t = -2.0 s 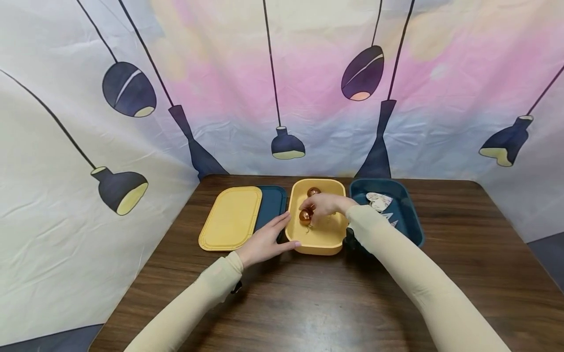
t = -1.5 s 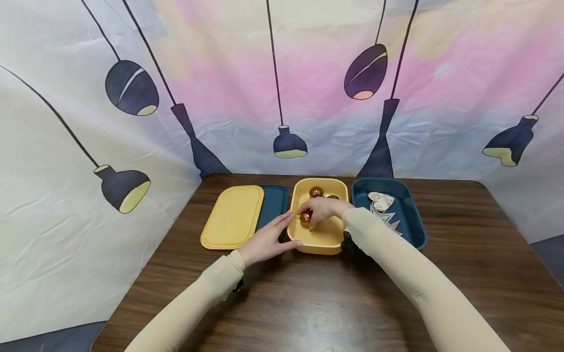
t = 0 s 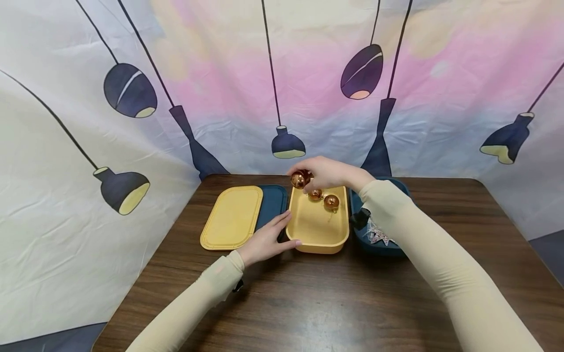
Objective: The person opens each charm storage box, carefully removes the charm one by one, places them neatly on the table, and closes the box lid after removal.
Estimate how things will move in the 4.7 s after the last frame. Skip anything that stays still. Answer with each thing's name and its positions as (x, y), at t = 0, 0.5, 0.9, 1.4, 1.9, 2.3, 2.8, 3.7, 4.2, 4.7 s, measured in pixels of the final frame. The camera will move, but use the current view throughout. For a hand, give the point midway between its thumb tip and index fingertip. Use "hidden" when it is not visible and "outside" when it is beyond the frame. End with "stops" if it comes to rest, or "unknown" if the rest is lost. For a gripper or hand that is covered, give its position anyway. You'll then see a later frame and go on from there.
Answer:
shiny copper ball ornament: (300, 179) (323, 171) (359, 162) (401, 151) (422, 157) (432, 168) (430, 183) (426, 202) stops
right hand: (288, 183) (311, 175) (347, 165) (389, 150) (410, 158) (420, 168) (420, 183) (420, 201) stops

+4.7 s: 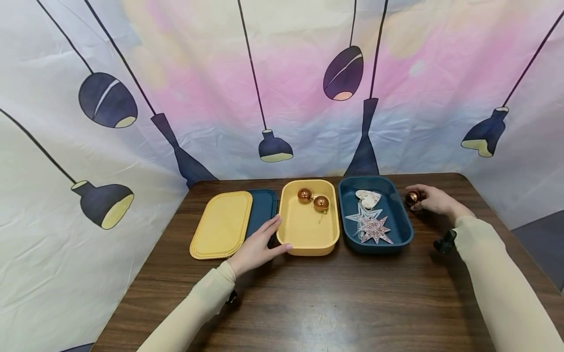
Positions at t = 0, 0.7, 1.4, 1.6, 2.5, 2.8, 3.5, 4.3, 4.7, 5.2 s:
right hand: (405, 197) (407, 196) (409, 195) (409, 193) (378, 166) (358, 163) (325, 167) (313, 182) (309, 189) (307, 195)

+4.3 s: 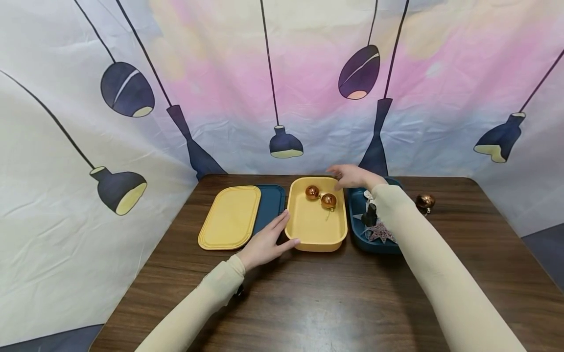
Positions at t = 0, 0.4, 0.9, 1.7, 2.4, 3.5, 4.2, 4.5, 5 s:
shiny copper ball ornament: (329, 201) (329, 201) (329, 201) (328, 201) (325, 203) (317, 163) (316, 142) (317, 138) (347, 127)
right hand: (323, 180) (319, 187) (316, 193) (318, 201) (316, 206) (306, 166) (305, 143) (306, 141) (337, 128)

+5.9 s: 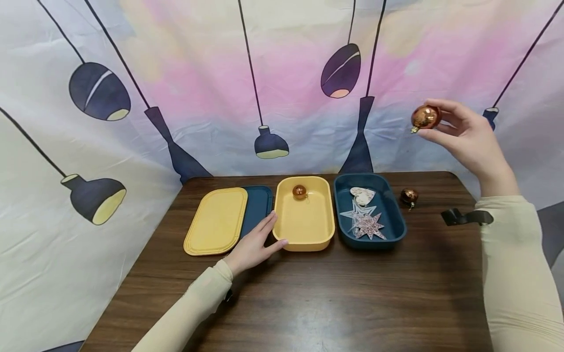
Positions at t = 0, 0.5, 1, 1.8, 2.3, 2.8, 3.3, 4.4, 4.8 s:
shiny copper ball ornament: (426, 117) (444, 135) (447, 160) (445, 199) (439, 205) (434, 207) (428, 203) stops
right hand: (418, 118) (436, 134) (439, 159) (436, 196) (432, 202) (428, 204) (423, 199) stops

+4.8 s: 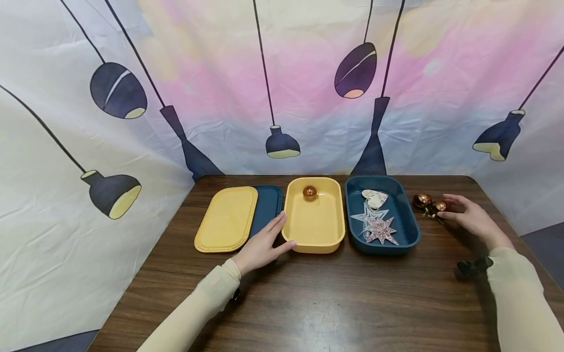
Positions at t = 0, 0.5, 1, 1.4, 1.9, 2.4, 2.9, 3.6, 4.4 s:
right hand: (436, 202) (431, 183) (378, 156) (330, 156) (304, 174) (297, 188) (295, 201) (292, 185) unknown

